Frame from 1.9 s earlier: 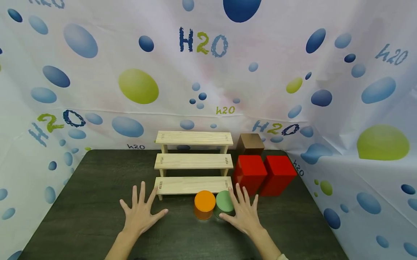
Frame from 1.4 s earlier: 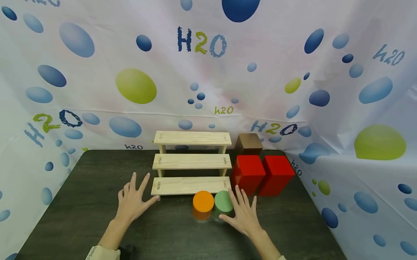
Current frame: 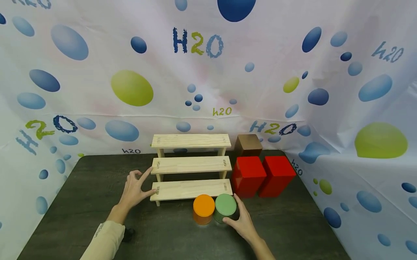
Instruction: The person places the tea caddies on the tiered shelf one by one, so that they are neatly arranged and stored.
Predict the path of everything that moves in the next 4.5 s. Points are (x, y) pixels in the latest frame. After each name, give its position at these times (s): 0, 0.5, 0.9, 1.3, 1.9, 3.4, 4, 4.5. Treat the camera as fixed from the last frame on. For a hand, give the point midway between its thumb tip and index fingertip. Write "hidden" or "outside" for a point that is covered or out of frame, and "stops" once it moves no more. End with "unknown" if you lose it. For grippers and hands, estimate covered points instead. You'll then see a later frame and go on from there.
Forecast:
green round tea caddy: (225, 208) (225, 208) (225, 208) (225, 208) (225, 209) (222, 204) (222, 197) (221, 196)
right hand: (228, 207) (228, 206) (227, 207) (227, 206) (228, 207) (225, 202) (225, 196) (224, 194)

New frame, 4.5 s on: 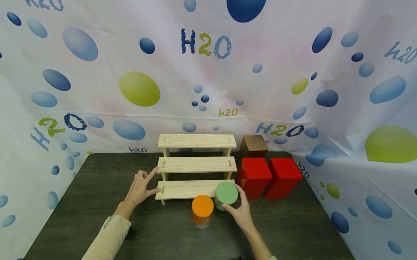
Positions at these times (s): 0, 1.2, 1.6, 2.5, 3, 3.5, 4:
green round tea caddy: (225, 196) (226, 189) (226, 187) (225, 184) stops
right hand: (228, 195) (231, 188) (231, 187) (230, 183) (230, 182) (234, 186) (238, 193)

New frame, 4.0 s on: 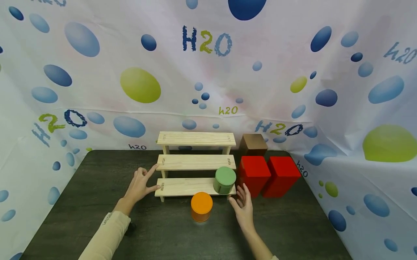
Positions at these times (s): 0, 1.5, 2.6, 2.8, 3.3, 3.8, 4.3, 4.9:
orange round tea caddy: (201, 207) (201, 207) (200, 210) (201, 209) (200, 205) (201, 201) (198, 197) (197, 189)
right hand: (236, 191) (207, 206) (203, 206) (203, 206) (203, 202) (204, 198) (201, 194) (201, 185)

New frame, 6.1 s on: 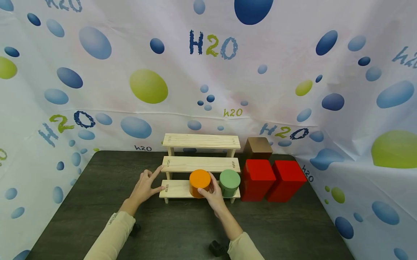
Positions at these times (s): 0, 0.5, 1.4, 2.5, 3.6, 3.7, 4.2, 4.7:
right hand: (203, 180) (204, 178) (207, 187) (235, 193) (258, 189) (259, 189) (262, 185) (263, 182)

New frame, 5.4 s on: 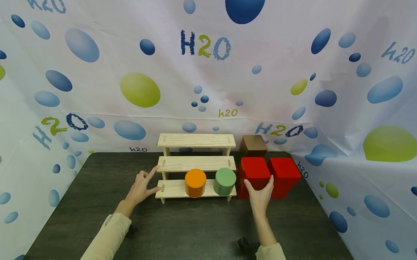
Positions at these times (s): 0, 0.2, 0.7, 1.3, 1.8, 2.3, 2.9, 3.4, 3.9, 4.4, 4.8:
red rectangular tea caddy: (254, 177) (254, 177) (254, 177) (254, 177) (254, 177) (254, 177) (256, 177) (257, 175) (258, 174) (260, 170) (260, 166)
right hand: (259, 178) (260, 177) (259, 176) (259, 175) (258, 174) (259, 175) (262, 175) (265, 174) (268, 172) (270, 169) (272, 166)

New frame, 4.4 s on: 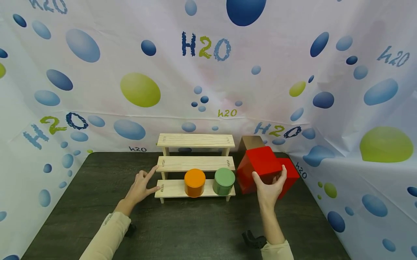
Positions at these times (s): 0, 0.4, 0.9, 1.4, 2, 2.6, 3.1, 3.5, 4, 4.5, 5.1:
red rectangular tea caddy: (259, 170) (259, 165) (258, 159) (253, 152) (240, 146) (225, 144) (215, 144) (207, 144) (195, 144) (186, 147) (177, 149)
right hand: (269, 168) (271, 166) (270, 160) (267, 153) (257, 147) (243, 142) (232, 142) (224, 141) (210, 140) (201, 140) (190, 139)

